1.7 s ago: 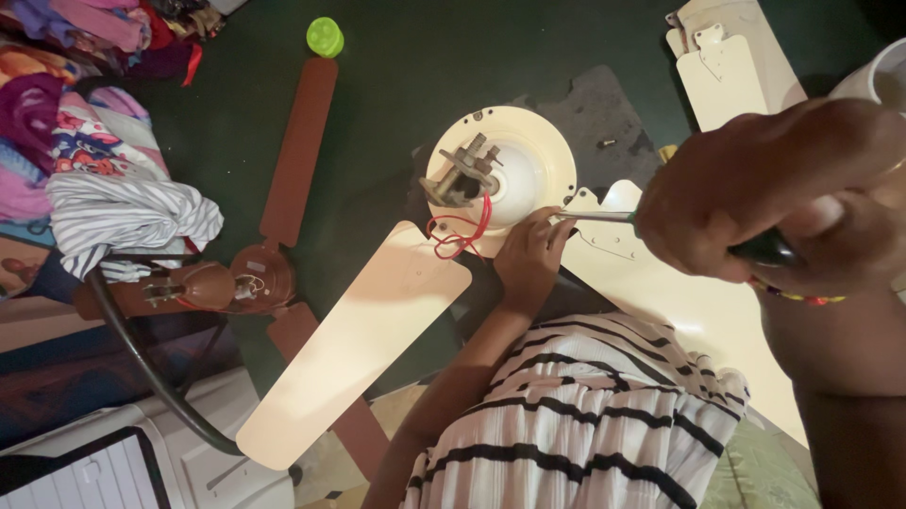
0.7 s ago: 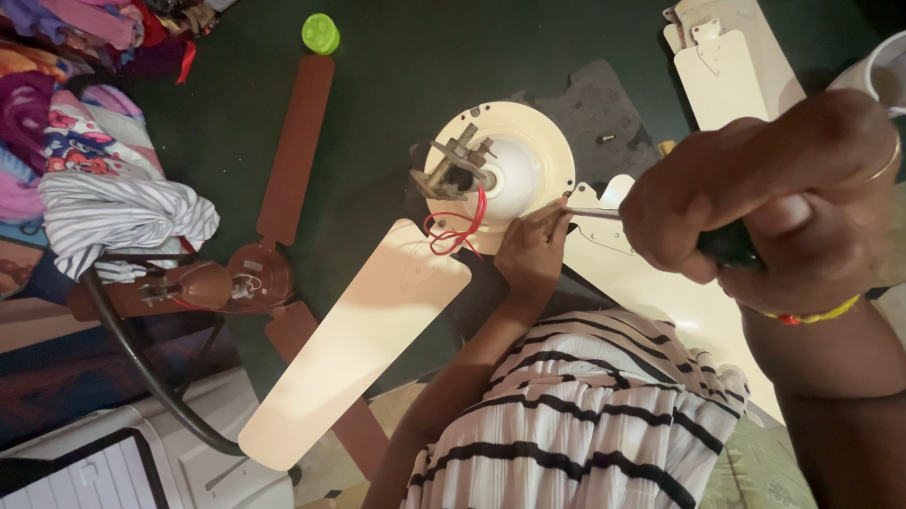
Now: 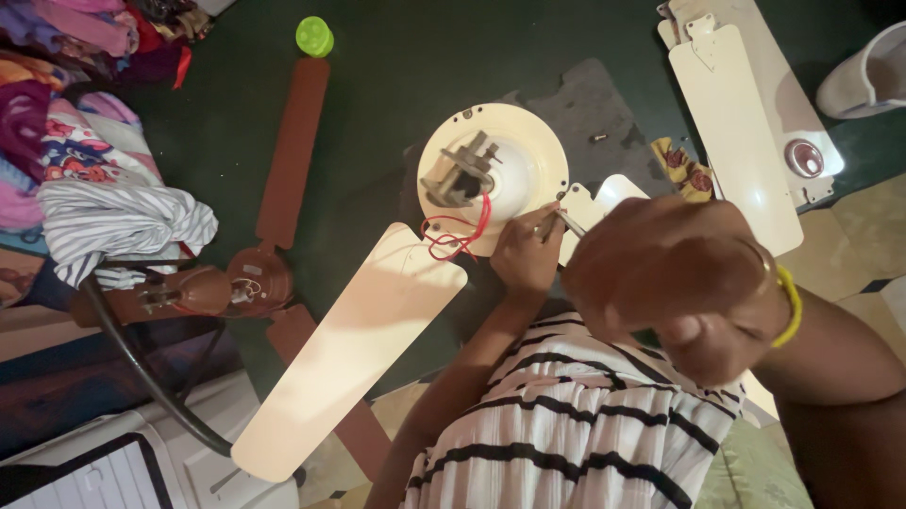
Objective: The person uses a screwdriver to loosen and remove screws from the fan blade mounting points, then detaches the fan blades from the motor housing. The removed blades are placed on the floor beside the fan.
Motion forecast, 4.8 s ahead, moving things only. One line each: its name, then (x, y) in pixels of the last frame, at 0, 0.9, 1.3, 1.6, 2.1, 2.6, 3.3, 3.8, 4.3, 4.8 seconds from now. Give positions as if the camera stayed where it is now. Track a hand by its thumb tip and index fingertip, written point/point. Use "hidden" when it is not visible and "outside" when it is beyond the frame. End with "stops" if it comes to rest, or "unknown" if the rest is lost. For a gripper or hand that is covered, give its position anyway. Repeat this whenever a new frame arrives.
green-handled screwdriver: (609, 276) (699, 268) (688, 201) (696, 186) (700, 211) (675, 172) (688, 175) (706, 172) (682, 203) (704, 183)
left hand: (559, 216)/(554, 204) (595, 217)/(599, 193) (587, 204)/(590, 192) (591, 203)/(589, 188) (588, 204)/(582, 185) (582, 200)/(575, 183) (595, 196)/(582, 184) (586, 199)/(581, 181) stops
right hand: (662, 296)/(621, 313) (727, 253)/(691, 283) (720, 147)/(719, 144) (738, 102)/(795, 51) (728, 184)/(685, 225) (775, 99)/(663, 126) (804, 84)/(699, 126) (880, 101)/(726, 130) (804, 181)/(689, 172) (832, 221)/(734, 122)

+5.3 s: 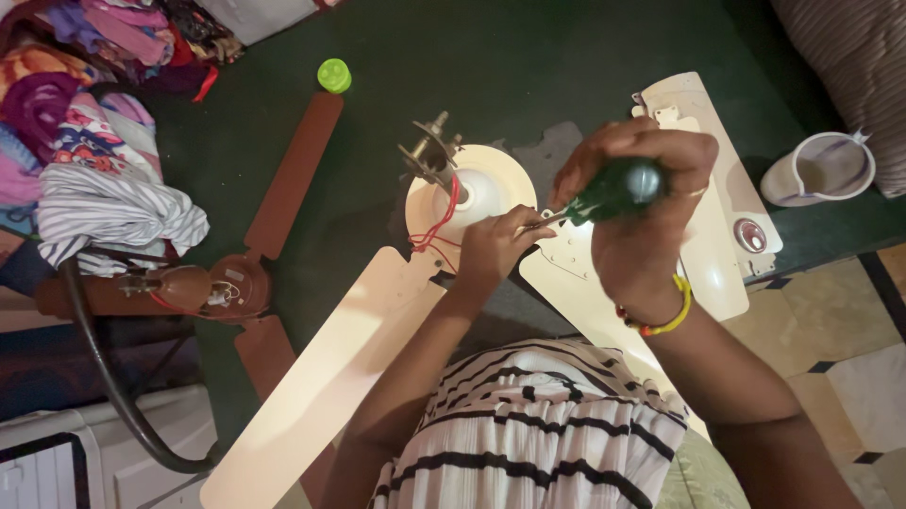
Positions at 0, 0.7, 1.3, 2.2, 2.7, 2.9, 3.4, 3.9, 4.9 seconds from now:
green-handled screwdriver: (602, 197) (689, 194) (759, 230) (655, 293) (646, 311) (648, 309) (684, 332) (683, 300) (745, 222)
cream fan blade: (602, 311) (602, 311) (602, 311) (686, 339) (690, 361) (693, 361) (659, 343) (678, 340) (730, 243)
left hand: (552, 238)/(538, 226) (533, 235)/(540, 219) (520, 232)/(519, 230) (539, 210)/(531, 210) (545, 188)/(543, 184) (550, 192)/(547, 183) (558, 301)/(562, 255) (617, 300)/(620, 259) (673, 229)/(637, 200)
right hand: (640, 170)/(623, 148) (832, 205)/(723, 160) outside/(852, 206) (571, 268)/(560, 240) (577, 283)/(559, 250) (569, 282)/(560, 251) (605, 281)/(633, 264) (648, 288)/(670, 277) (730, 216)/(744, 217)

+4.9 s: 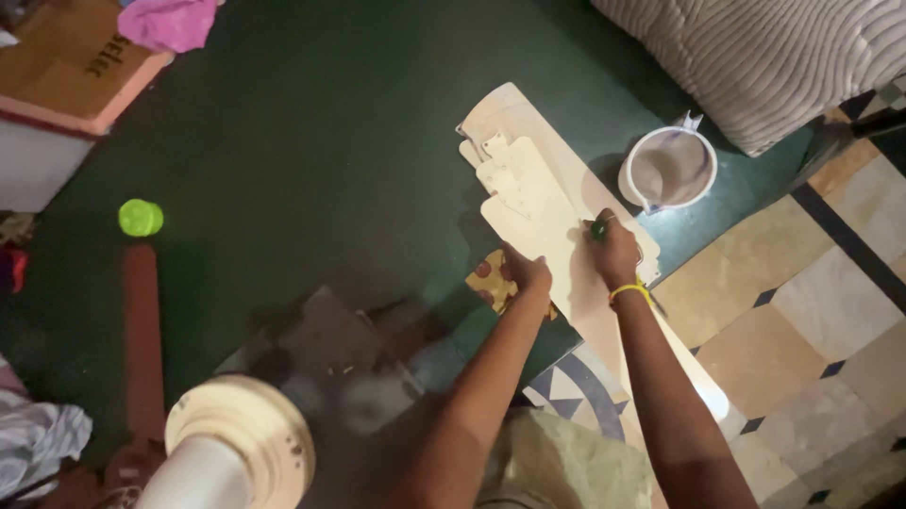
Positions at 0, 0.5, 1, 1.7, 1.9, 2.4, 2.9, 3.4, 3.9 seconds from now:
green-handled screwdriver: (600, 230) (638, 282) (618, 325) outside outside outside outside outside outside
cream fan blade: (587, 276) (566, 233) (555, 230) (459, 373) stops
cream ceiling fan with downrod: (234, 452) (234, 452) (234, 452) (277, 415) (282, 396) (256, 393) (265, 342) (263, 284) (242, 280)
left hand: (541, 249)/(495, 231) (535, 223)/(509, 204) (565, 211)/(556, 190) outside (264, 495)/(222, 496) (281, 479)/(236, 465) (306, 465)/(261, 463) (363, 477)/(356, 469) (446, 430)/(429, 418)
right hand: (584, 229)/(597, 225) (628, 274)/(631, 268) (597, 311)/(607, 316) outside outside outside outside outside outside

